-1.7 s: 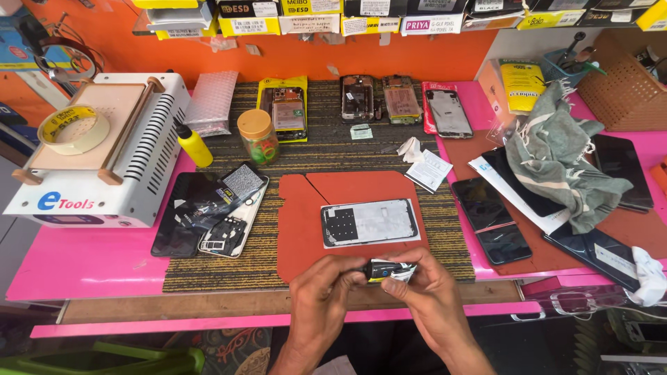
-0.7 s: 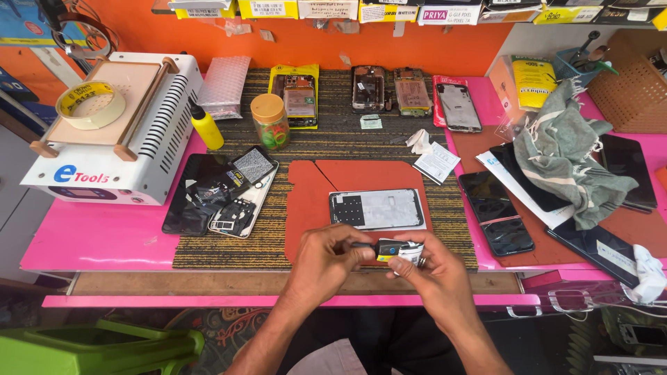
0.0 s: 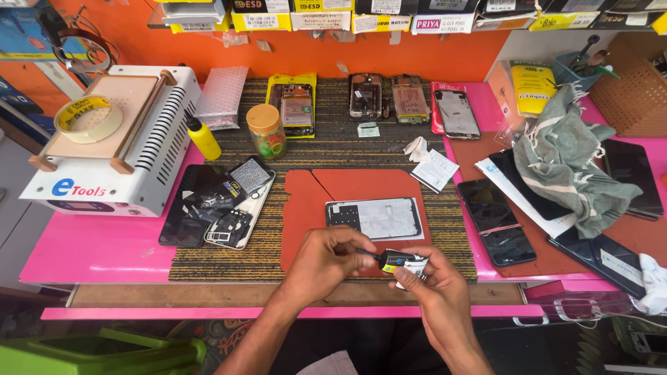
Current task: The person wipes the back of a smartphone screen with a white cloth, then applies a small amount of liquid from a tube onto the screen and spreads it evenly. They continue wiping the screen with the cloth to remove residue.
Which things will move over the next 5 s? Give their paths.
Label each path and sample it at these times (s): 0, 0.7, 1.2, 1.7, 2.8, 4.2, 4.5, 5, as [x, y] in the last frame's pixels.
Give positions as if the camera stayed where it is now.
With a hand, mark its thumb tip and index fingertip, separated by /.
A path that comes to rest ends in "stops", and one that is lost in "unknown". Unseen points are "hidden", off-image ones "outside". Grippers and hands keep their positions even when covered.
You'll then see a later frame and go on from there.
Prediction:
black and yellow glue tube: [402, 264] [417, 253] [422, 228] [466, 229] [282, 175] [273, 186] [253, 186] [255, 192]
small black tube cap: [368, 254] [379, 236] hidden hidden [309, 172] stops
left hand: [376, 250]/[374, 249] [391, 240]/[388, 237] [382, 209]/[375, 216] [327, 168]/[325, 163] [287, 167]/[292, 173] [224, 178]/[240, 169] outside outside
right hand: [397, 271]/[401, 253] [410, 260]/[417, 241] [414, 241]/[427, 220] [470, 234]/[471, 219] [137, 341]/[153, 293] outside outside outside

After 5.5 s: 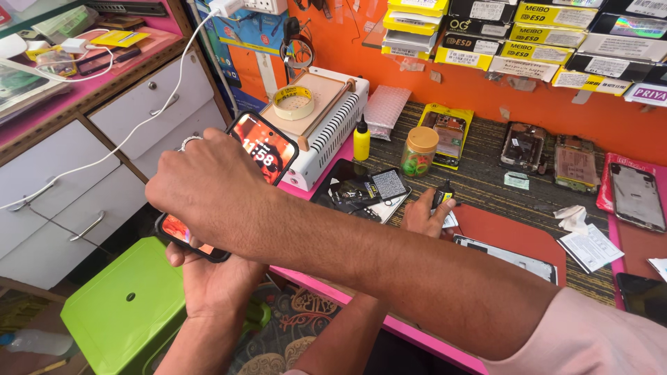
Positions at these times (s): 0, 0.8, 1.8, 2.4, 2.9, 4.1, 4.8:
black and yellow glue tube: [444, 203] [152, 7] [525, 266] [518, 256] [489, 244] [477, 234] [489, 255]
small white cloth: [570, 218] [570, 218] [570, 218] [570, 218] [570, 218] [570, 210] [514, 251]
left hand: [171, 253]/[198, 203] [382, 184]/[394, 177] [529, 276]/[540, 265] [449, 243]/[449, 236] [443, 242]/[443, 239] [488, 249]/[481, 234] [496, 268]/[492, 251]
right hand: [197, 229]/[187, 202] [404, 191]/[435, 185] [518, 291]/[527, 277] [506, 263]/[523, 240] [483, 246]/[493, 233] [567, 217]/[574, 195] [519, 254]/[513, 245]

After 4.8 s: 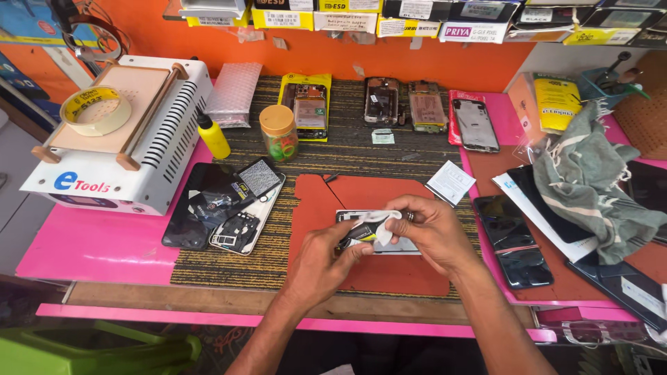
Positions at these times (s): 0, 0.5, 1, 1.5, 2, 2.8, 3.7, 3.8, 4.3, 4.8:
black and yellow glue tube: [361, 233] [364, 252] [377, 249] [365, 255] [378, 266] [400, 282] [415, 247] [438, 233] [467, 225] [465, 220]
small white cloth: [381, 222] [387, 233] [403, 235] [483, 209] [449, 227] [416, 252] [486, 206] stops
left hand: [368, 247]/[364, 227] [375, 264]/[380, 263] [383, 264]/[375, 249] [374, 264]/[375, 270] [375, 263]/[388, 269] [398, 279]/[407, 279] [409, 254]/[412, 225] [420, 266]/[404, 211] [367, 261]/[354, 184] [371, 273]/[348, 193]
right hand: [387, 223]/[381, 214] [391, 240]/[392, 226] [409, 242]/[410, 228] [489, 216]/[490, 203] [472, 220]/[469, 211] [430, 261]/[428, 249] [419, 266]/[415, 248] [444, 255]/[438, 238] [470, 231]/[479, 213] [466, 225]/[474, 207]

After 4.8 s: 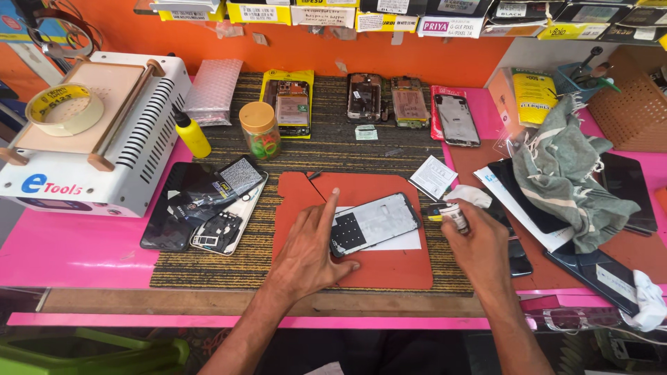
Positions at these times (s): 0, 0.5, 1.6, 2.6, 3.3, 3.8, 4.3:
black and yellow glue tube: [447, 214] [356, 229] [351, 227] [355, 228] [355, 229] [354, 230] [361, 228]
left hand: [355, 269]/[330, 190] [344, 267]/[308, 201] [347, 273]/[312, 225] [348, 269]/[316, 222] stops
right hand: [448, 219]/[455, 201] [357, 236]/[362, 218] [349, 233]/[353, 216] [354, 233]/[360, 218] [353, 235]/[359, 220] [352, 236]/[357, 220] [357, 234]/[363, 218]

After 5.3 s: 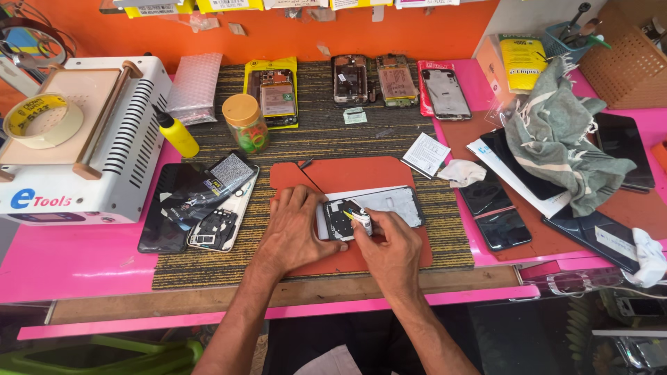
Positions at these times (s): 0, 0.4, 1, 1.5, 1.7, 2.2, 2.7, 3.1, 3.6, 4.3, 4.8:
black and yellow glue tube: [357, 217] [356, 213] [366, 210] [382, 205] [390, 204] [401, 203] [395, 145] [354, 205] [350, 213] [348, 217] [350, 219]
right hand: [356, 222]/[365, 210] [356, 220]/[362, 211] [365, 217]/[374, 211] [382, 212]/[391, 207] [390, 211]/[399, 206] [402, 210]/[409, 209] [396, 149]/[397, 136] [359, 209]/[360, 193] [355, 215]/[353, 199] [354, 219]/[350, 203] [355, 222]/[351, 207]

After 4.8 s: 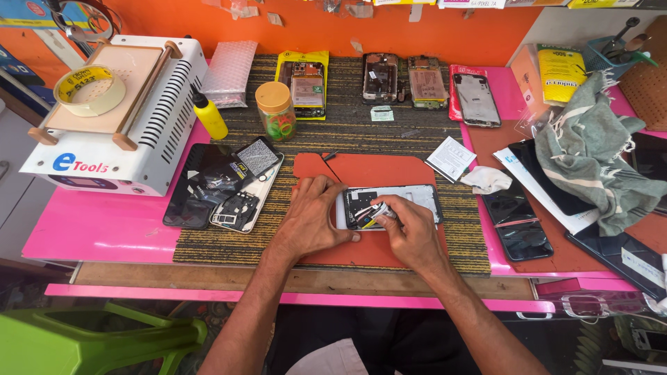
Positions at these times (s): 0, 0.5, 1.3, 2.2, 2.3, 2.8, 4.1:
black and yellow glue tube: [372, 214] [373, 215] [381, 216] [388, 217] [389, 217] [394, 217] [407, 218]
right hand: [377, 217]/[375, 202] [380, 218]/[376, 203] [385, 218]/[382, 203] [391, 218]/[389, 205] [392, 218]/[389, 205] [399, 219]/[396, 205] [411, 220]/[411, 206]

